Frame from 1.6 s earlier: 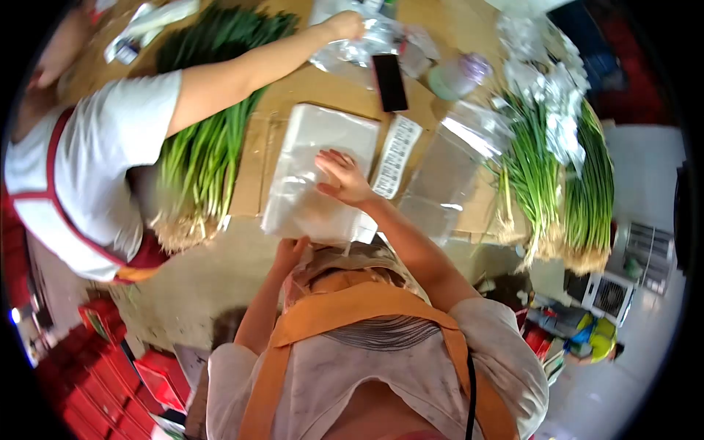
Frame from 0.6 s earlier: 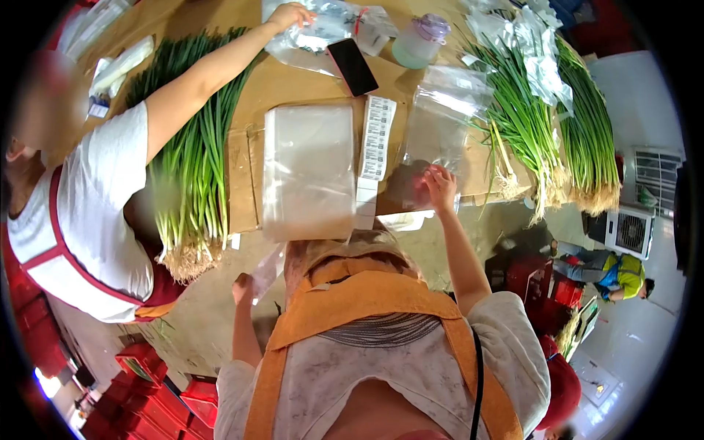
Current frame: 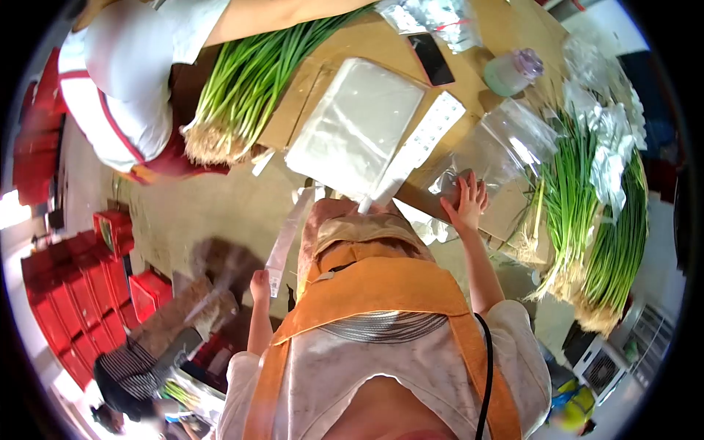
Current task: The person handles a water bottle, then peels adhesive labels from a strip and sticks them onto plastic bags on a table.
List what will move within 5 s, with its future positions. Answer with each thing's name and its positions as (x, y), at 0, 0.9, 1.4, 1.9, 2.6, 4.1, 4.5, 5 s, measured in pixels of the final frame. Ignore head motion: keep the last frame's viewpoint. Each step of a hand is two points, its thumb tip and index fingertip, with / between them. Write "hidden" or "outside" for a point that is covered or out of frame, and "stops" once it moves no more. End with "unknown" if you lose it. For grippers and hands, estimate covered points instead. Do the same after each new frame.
long white label strip: (282, 251) (259, 232) (268, 197) (269, 171) (294, 180) (317, 194) (330, 180) (327, 181)
left hand: (265, 272)/(265, 274) (244, 238)/(244, 239) (269, 201)/(267, 204) (281, 169)/(282, 173) (289, 163)/(291, 170) (311, 182)/(317, 179) (322, 185)/(322, 176) (319, 184)/(306, 188)
right hand: (444, 200)/(462, 177) (453, 186)/(464, 171) (454, 186)/(467, 172) (453, 190)/(468, 172) (311, 200)/(306, 181) (334, 177)/(323, 173) (351, 168)/(342, 169) (350, 169)/(352, 166)

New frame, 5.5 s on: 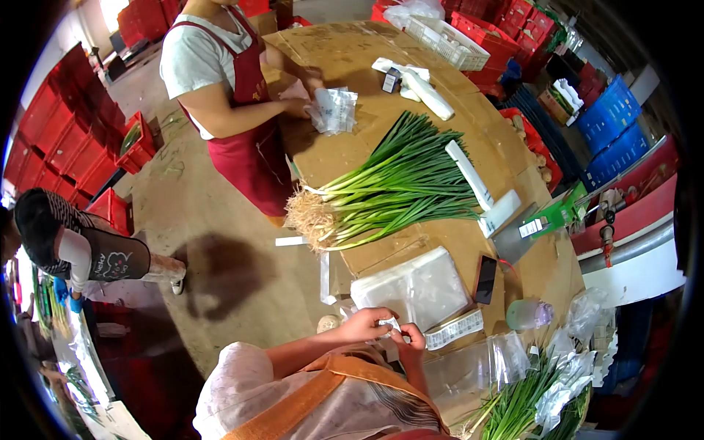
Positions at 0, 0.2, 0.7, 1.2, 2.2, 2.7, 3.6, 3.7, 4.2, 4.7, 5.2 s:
long white label strip: (389, 327) (389, 328) (386, 330) (375, 331) (374, 325) (381, 325) (372, 322) (373, 321) (373, 336) (376, 328) (374, 328)
clear plastic bag: hidden hidden hidden (415, 296) (445, 306) (447, 284) stops
clear plastic bag: hidden hidden hidden hidden hidden hidden (414, 299) (414, 299) (414, 299) (439, 303) (453, 295)
small white label: hidden hidden hidden (408, 319) (479, 300) (483, 267) stops
small white label: hidden hidden hidden hidden hidden hidden (398, 312) (409, 310) (415, 312) (459, 301) (464, 309)
left hand: (391, 326)/(394, 321) (389, 330)/(388, 326) (395, 337)/(395, 329) (380, 327)/(374, 328) (383, 317)/(378, 317) (382, 326)/(386, 321) (381, 316)/(376, 312) (379, 314)/(373, 313) (383, 324)/(371, 324) (379, 318)/(373, 321) (382, 322)/(380, 320)
right hand: (392, 333)/(397, 330) (395, 331)/(401, 327) (396, 333)/(397, 325) (417, 319)/(421, 319) (505, 313)/(501, 309) (389, 325)/(394, 324) (399, 310)/(406, 310) (409, 308)/(417, 309) (407, 321)/(421, 307) (479, 316)/(479, 312) (409, 317)/(414, 317)

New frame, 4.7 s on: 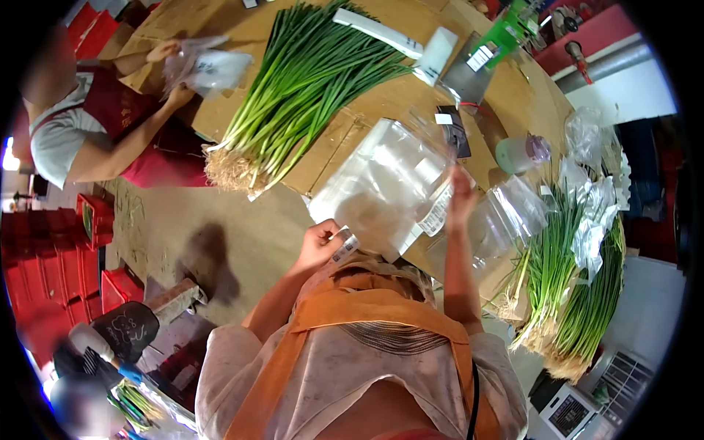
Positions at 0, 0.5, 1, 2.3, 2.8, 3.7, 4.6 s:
long white label strip: (344, 245) (347, 244) (346, 250) (335, 237) (344, 255) (357, 233) (327, 276)
small white label: hidden (379, 212) (389, 202) (421, 188) (421, 188) hidden hidden
left hand: (342, 233)/(338, 239) (351, 233)/(349, 232) (344, 237)/(341, 242) (341, 226)/(332, 230) (354, 240)/(345, 242) (353, 233)/(350, 231) (335, 278)/(326, 278)
right hand: (459, 178)/(457, 172) (378, 214)/(384, 210) (384, 222)/(398, 191) (383, 198)/(398, 187) (389, 212)/(390, 208) (370, 222)/(372, 219) (371, 207)/(371, 195)

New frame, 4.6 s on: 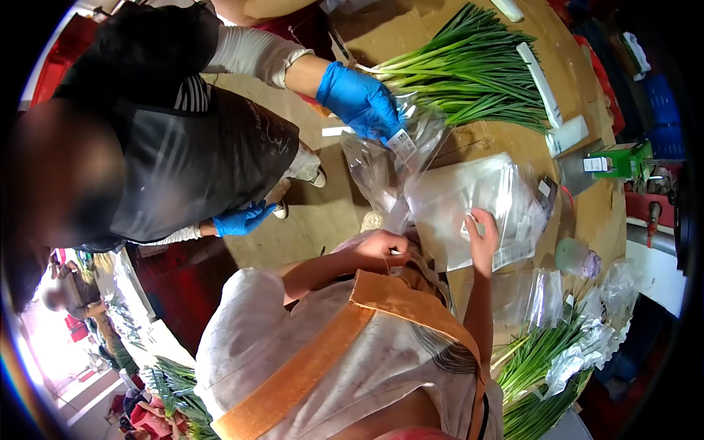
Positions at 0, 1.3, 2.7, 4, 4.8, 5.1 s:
long white label strip: (398, 253) (379, 195) (386, 211) (377, 210) (346, 204) (342, 205)
crinkled clear plastic bag: (394, 159) (431, 146) (414, 134) (406, 146) (413, 153) (375, 139)
white barcode label: (403, 145) (403, 145) (411, 134) (418, 142) (593, 153) (563, 228)
left hand: (405, 260)/(397, 254) (402, 151)/(401, 171) (408, 173)/(414, 154) (403, 167)/(415, 150) (372, 157)/(385, 149) (343, 171)/(351, 139)
right hand: (467, 220)/(473, 210) (468, 163)/(473, 145) (420, 164)/(424, 160) (422, 143)/(432, 137) (599, 165)/(596, 155) (568, 232)/(565, 226)

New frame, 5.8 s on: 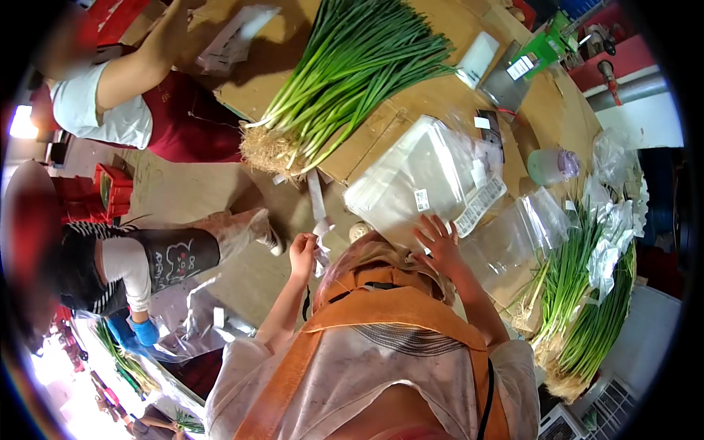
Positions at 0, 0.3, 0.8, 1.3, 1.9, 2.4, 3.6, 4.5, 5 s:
long white label strip: (320, 253) (315, 242) (323, 252) (329, 256) (329, 259) (338, 249) (380, 233) (373, 238) (367, 243)
clear plastic bag: (409, 185) (410, 185) (425, 179) (410, 185) (418, 184) (418, 184) (418, 184) hidden hidden
clear plastic bag: hidden hidden hidden hidden hidden hidden (415, 185) (415, 185) (401, 191)
small white label: hidden hidden hidden hidden hidden hidden (406, 210) (427, 196) (417, 198)
left hand: (312, 237)/(315, 238) (310, 225)/(299, 231) (336, 240)/(328, 249) (339, 242)/(327, 252) (336, 253)/(333, 258) (335, 235)/(331, 244) (386, 225)/(383, 225) (377, 227)/(370, 230) (377, 234)/(373, 230)
right hand: (417, 256)/(416, 230) (439, 233)/(434, 215) (456, 199)/(458, 198) (419, 211)/(424, 195) (417, 232)/(431, 206) (413, 227)/(423, 203) (407, 217)/(411, 216) (420, 227)/(425, 218) (418, 220)/(419, 216)

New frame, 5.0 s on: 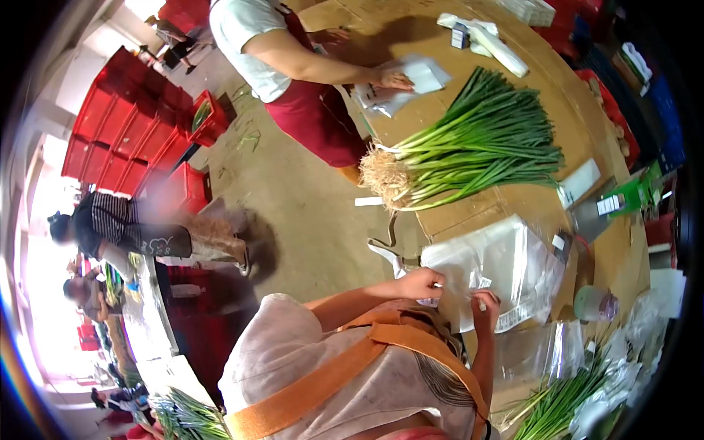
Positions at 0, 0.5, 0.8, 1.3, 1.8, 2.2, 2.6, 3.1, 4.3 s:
long white label strip: (427, 297) (430, 302) (448, 301) (447, 304) (444, 300) (435, 303) (447, 296) (440, 297) (451, 288)
clear plastic bag: (473, 269) (481, 275) (505, 277) (525, 275) (525, 275) hidden hidden hidden hidden
clear plastic bag: hidden hidden hidden (483, 265) (483, 265) (507, 285) (527, 280) hidden hidden
clear plastic bag: hidden hidden hidden hidden hidden hidden (482, 264) (482, 264) (552, 270)
small white label: hidden hidden hidden hidden hidden hidden (466, 288) (480, 285) (584, 276)
left hand: (439, 294)/(437, 289) (442, 298)/(442, 293) (449, 299)/(452, 296) (454, 303)/(453, 301) (452, 295)/(449, 295) (447, 294)/(444, 295) (451, 291)/(450, 290) (445, 289)/(444, 291) (465, 279)/(460, 280)
right hand: (473, 300)/(476, 297) (499, 302)/(496, 299) (524, 301)/(525, 299) (457, 303)/(457, 302) (476, 289)/(486, 286) (547, 306)/(549, 304) (468, 292)/(471, 293) (474, 291)/(479, 294) (594, 283)/(594, 284)

